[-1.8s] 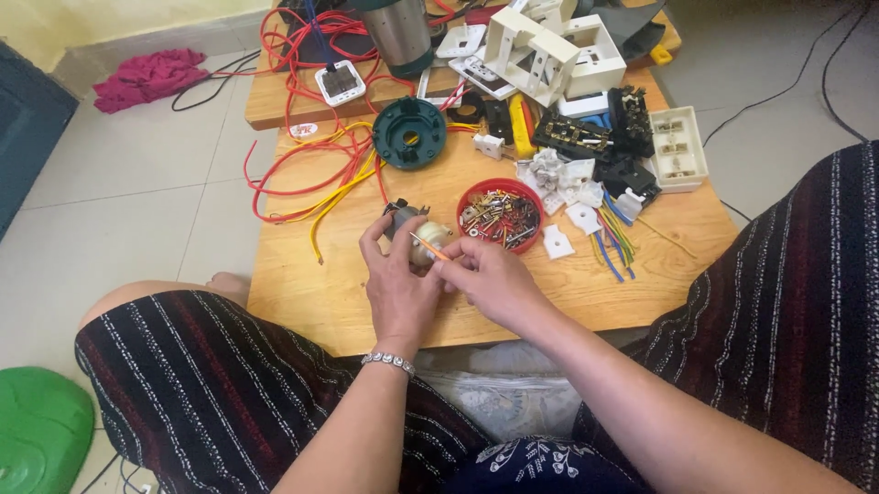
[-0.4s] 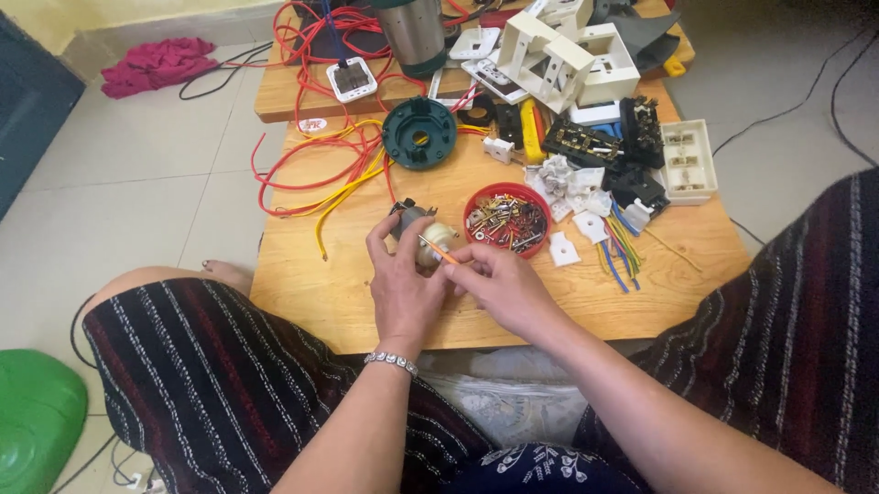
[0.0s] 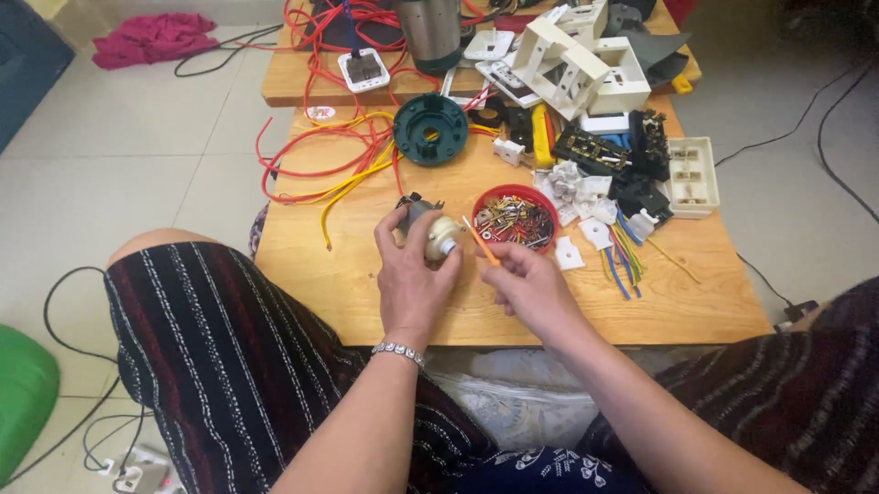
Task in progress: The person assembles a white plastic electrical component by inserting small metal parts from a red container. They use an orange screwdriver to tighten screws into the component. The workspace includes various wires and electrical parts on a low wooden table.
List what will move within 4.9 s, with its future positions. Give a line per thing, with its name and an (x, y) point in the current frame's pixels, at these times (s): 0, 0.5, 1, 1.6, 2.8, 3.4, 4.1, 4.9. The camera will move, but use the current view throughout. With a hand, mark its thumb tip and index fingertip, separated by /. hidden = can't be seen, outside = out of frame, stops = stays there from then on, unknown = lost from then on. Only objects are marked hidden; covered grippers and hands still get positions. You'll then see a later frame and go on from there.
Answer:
small motor with white plastic gearbox: (431, 228) (435, 224) (420, 220) stops
orange screwdriver: (489, 254) (462, 238) (476, 223) (472, 225) (468, 233) (469, 242) (477, 256) (472, 252)
left hand: (461, 252)/(440, 216) (468, 253)/(447, 218) (450, 232)/(414, 211) (452, 222)/(419, 202) (441, 229)/(417, 202) (447, 228)/(422, 207) stops
right hand: (484, 272)/(483, 254) (457, 251)/(458, 236) (480, 231)/(477, 227) (480, 239)/(472, 226) (480, 241)/(469, 234) (474, 249)/(469, 245) (479, 245)/(474, 246) (473, 251)/(469, 250)

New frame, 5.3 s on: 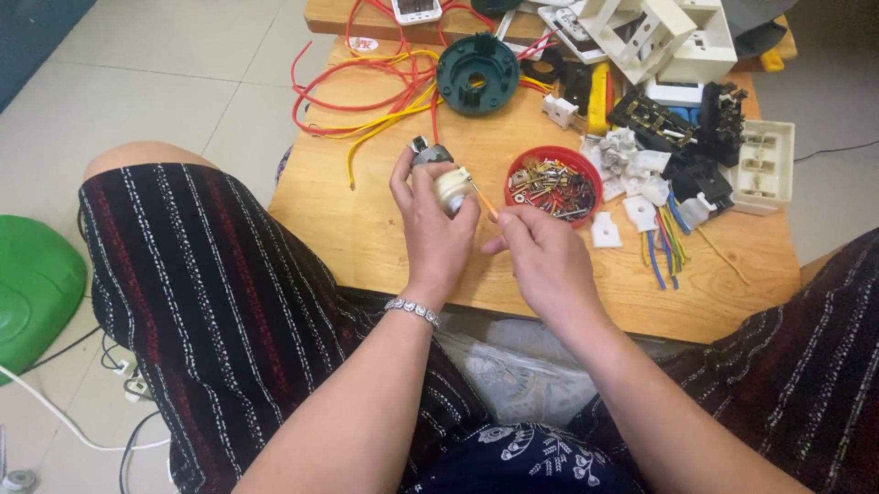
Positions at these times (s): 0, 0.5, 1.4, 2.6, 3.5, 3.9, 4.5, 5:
orange screwdriver: (497, 218) (497, 218) (513, 239) (501, 240) (502, 230) (499, 226) (501, 228) (491, 220)
right hand: (505, 218)/(487, 222) (492, 230)/(496, 219) (509, 216)/(495, 222) (503, 213)/(491, 212) (492, 243)/(480, 203) (493, 234)/(481, 198) (506, 220)/(487, 207) (498, 221)/(483, 206)

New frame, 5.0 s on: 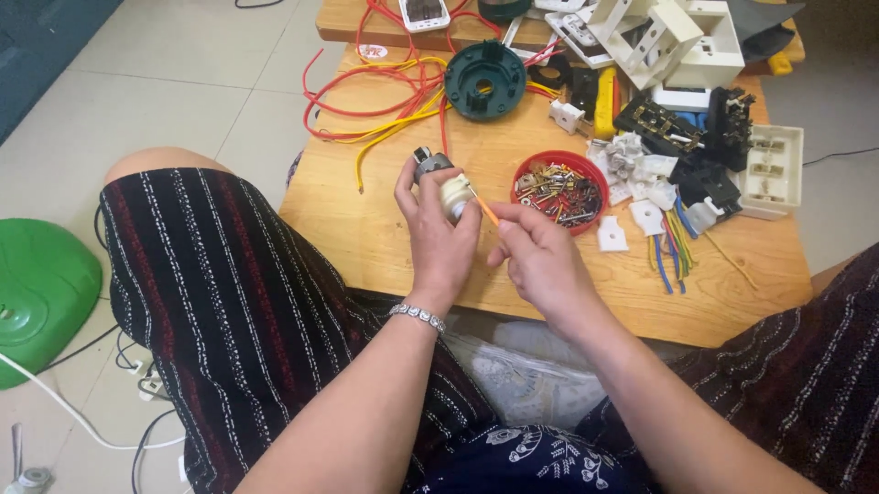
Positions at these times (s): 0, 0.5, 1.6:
right hand: (505, 225)/(490, 211) (490, 233)/(493, 227) (491, 238)/(500, 226)

